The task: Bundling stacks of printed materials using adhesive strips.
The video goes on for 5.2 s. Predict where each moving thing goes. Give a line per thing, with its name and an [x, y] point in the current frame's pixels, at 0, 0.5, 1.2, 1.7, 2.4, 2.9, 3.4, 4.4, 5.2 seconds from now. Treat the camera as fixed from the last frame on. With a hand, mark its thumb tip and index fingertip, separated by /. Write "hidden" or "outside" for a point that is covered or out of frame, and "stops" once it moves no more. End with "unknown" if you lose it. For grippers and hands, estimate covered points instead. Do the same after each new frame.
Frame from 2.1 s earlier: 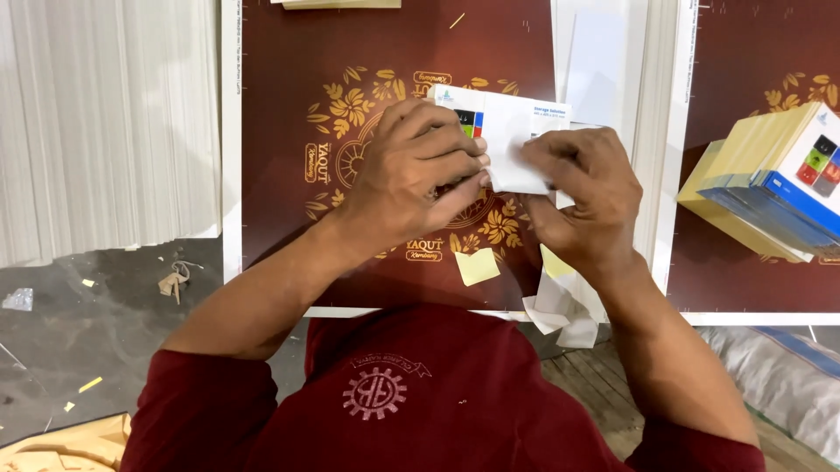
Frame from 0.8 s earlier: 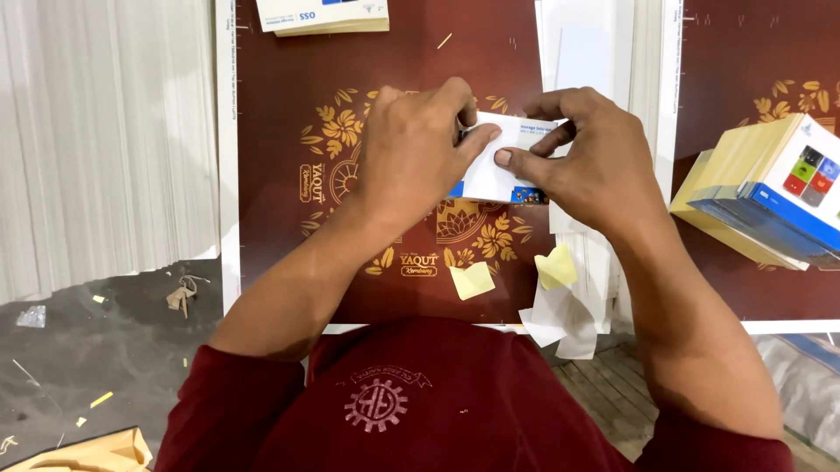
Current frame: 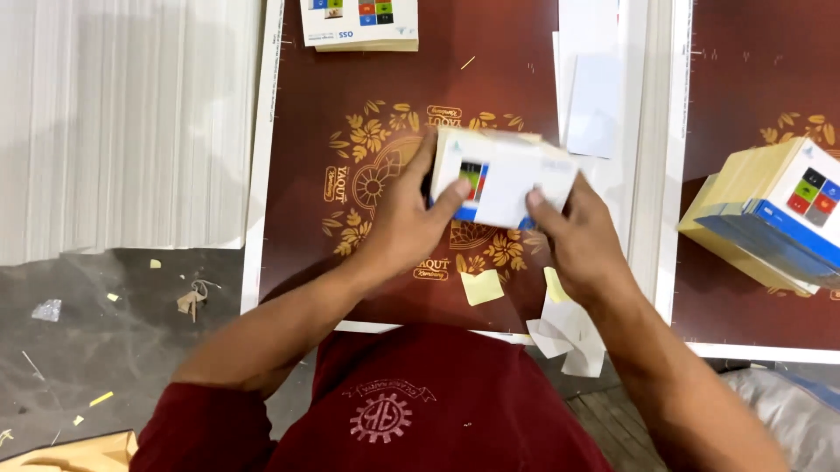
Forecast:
thick stack of printed cards with white band: [504, 180] [490, 152] [494, 159] [482, 171] [498, 182] [536, 182] [412, 152] [361, 138] [322, 97]
left hand: [466, 181]/[443, 134] [444, 184]/[420, 111] [487, 185]/[482, 110] [461, 222]/[491, 110] [495, 241]/[475, 124] [503, 237]/[510, 117] [394, 87]/[397, 86] [392, 82]/outside [523, 209]/[536, 158]
right hand: [529, 193]/[551, 151] [513, 215]/[559, 124] [496, 185]/[519, 115] [508, 233]/[540, 111] [503, 262]/[493, 110] unknown

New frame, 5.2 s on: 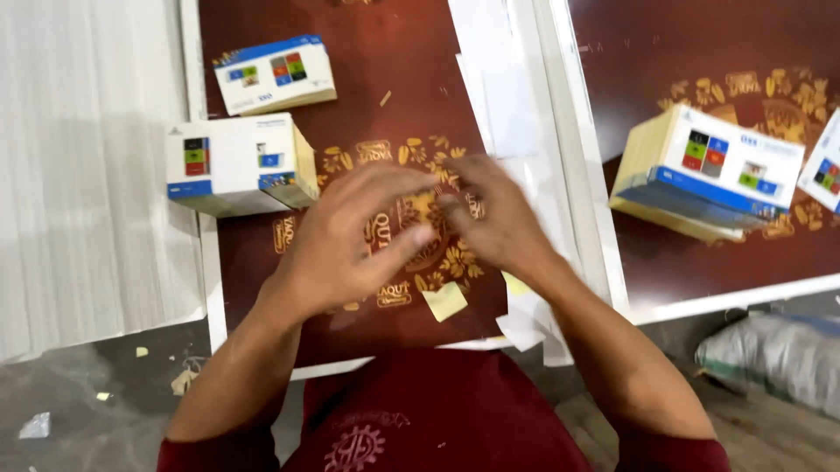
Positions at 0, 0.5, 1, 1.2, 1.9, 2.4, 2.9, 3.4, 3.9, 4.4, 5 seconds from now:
thin stack of printed cards: [274, 77] [274, 77] [274, 77] [274, 77] [274, 77] [274, 77] [274, 77] [274, 77] [277, 85] [271, 125] [266, 120]
long yellow adhesive strip: hidden hidden hidden hidden [524, 153] [428, 171] [428, 193] [433, 202] [414, 182] [412, 183] [412, 191]
small white paper slip: [514, 111] [514, 111] [514, 111] [526, 116] [403, 222] [350, 231] [345, 241] stops
left hand: [427, 232]/[429, 184] [495, 173]/[496, 140] [511, 166]/[508, 137] [508, 167]/[515, 152] [413, 265]/[424, 249] [386, 287]/[406, 245] [402, 298]/[414, 264] [433, 303]/[437, 257] [419, 295]/[425, 249] [429, 279]/[431, 236] [426, 274]/[428, 235]
right hand: [444, 199]/[442, 162] [518, 221]/[542, 191] [512, 220]/[535, 195] [514, 222]/[539, 195] [545, 227]/[559, 213] [431, 321]/[418, 299] [438, 327]/[415, 276] [320, 74]/[301, 25] [308, 99]/[290, 62] [300, 140]/[296, 115] [286, 128]/[259, 61]

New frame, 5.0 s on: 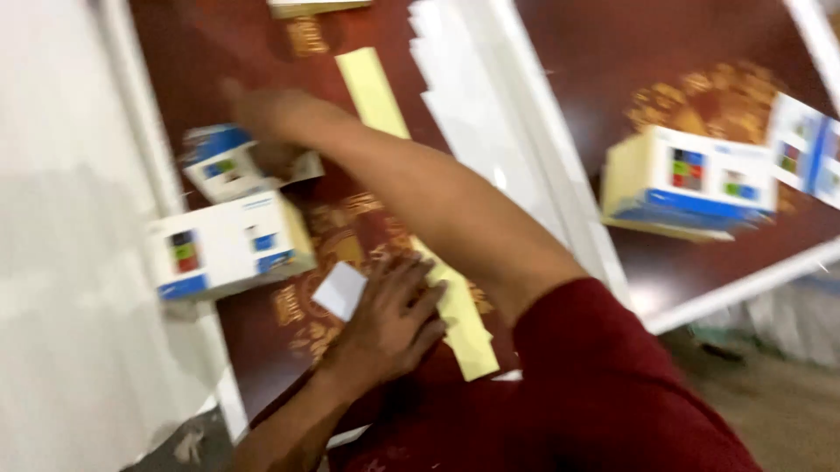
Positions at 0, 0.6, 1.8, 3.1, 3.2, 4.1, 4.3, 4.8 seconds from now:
thin stack of printed cards: [249, 160] [307, 121] [486, 283] [543, 314] [541, 318] [528, 340] [530, 339] [538, 317]
long yellow adhesive strip: [420, 236] [427, 235] [466, 240] stops
left hand: [443, 325]/[441, 284] [441, 333]/[441, 294] [455, 296]/[446, 275] [523, 335]/[519, 301] [515, 332]/[510, 299] [520, 382]/[510, 341] [520, 374]/[509, 338] [519, 363]/[512, 325]
right hand: [272, 166]/[236, 95] [349, 137]/[337, 111] [503, 317]/[514, 237] [568, 299]/[528, 264] [574, 300]/[530, 274] [534, 283]/[502, 303] [537, 286]/[500, 304] [536, 256]/[506, 270]

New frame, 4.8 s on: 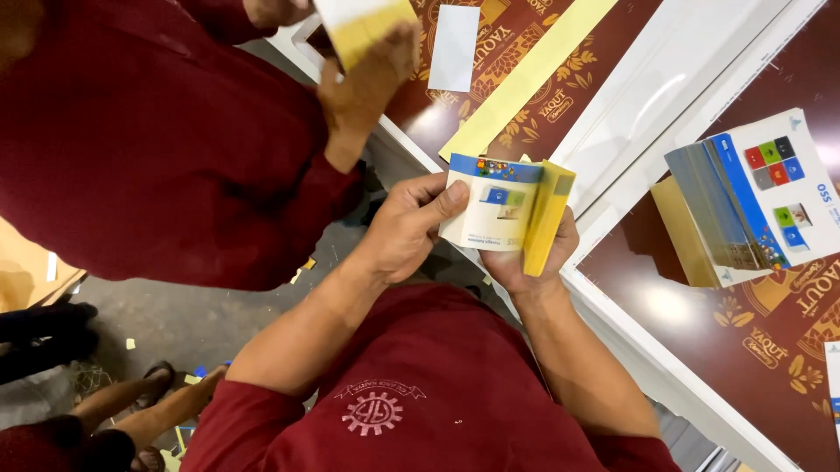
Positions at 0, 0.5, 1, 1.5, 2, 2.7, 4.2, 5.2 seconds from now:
thin stack of printed cards: [505, 207] [504, 206] [518, 207] [511, 205] [514, 211] [523, 213] [469, 228] [555, 80]
left hand: [457, 188]/[484, 187] [451, 190]/[478, 189] [454, 194]/[482, 188] [443, 194]/[473, 188] [445, 194]/[476, 189] [450, 190]/[483, 193] [427, 210]/[457, 199] [536, 50]/[529, 53]
right hand: [557, 199]/[526, 168] [550, 185]/[515, 168] [543, 190]/[517, 184] [531, 190]/[502, 173] [465, 224]/[462, 195] [471, 217]/[476, 194] [518, 226]/[496, 208] [581, 89]/[598, 82]

